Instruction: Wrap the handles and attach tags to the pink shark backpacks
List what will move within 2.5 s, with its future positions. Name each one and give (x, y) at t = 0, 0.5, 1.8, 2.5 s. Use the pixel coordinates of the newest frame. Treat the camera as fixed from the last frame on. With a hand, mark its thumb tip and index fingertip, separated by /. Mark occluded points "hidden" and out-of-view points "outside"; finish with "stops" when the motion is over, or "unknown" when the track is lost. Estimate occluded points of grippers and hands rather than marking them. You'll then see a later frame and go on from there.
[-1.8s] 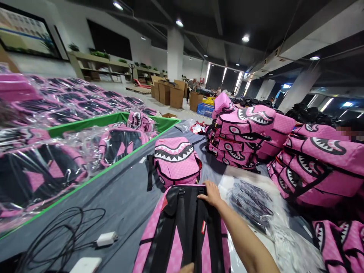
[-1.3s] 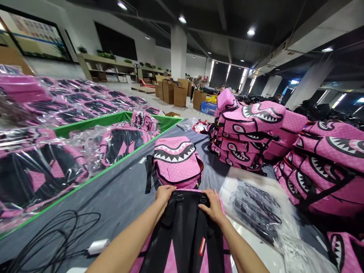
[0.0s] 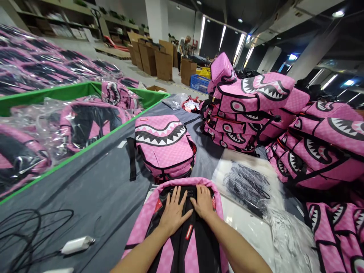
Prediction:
pink shark backpack: (179, 227) (177, 230) (176, 254) (176, 247)

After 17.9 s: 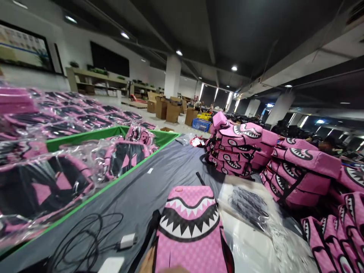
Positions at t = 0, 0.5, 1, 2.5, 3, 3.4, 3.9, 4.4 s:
pink shark backpack: (189, 231) (193, 217) (191, 241) (195, 238) (208, 228) (230, 230) (225, 261) (222, 241)
right hand: outside (157, 245)/(159, 244) outside outside outside (259, 256)/outside outside outside/(258, 268)

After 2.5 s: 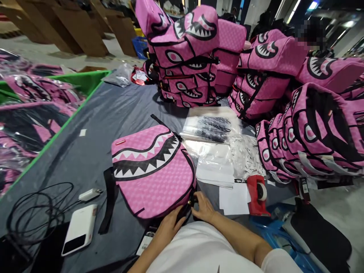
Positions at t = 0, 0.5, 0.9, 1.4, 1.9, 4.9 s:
pink shark backpack: (152, 171) (148, 164) (151, 162) (164, 182) (156, 170) hidden
left hand: (186, 218)/(185, 212) (187, 172)/(184, 181) (192, 144)/(184, 152) (195, 222)/(194, 226) (194, 202)/(196, 195) unknown
right hand: (193, 202)/(192, 196) (192, 179)/(190, 181) (163, 179)/(172, 192) (216, 182)/(217, 188) (195, 184)/(192, 177) (223, 192)/(226, 197)

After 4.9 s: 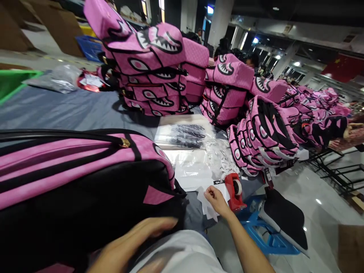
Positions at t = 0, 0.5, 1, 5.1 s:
pink shark backpack: hidden (50, 216) (50, 216) (84, 247)
white wrapping paper sheet: (208, 203) (182, 208) outside (35, 225)
right hand: (203, 192)/(206, 196) (176, 226)/(179, 203) (65, 190)/(107, 179) (112, 205)/(132, 183)

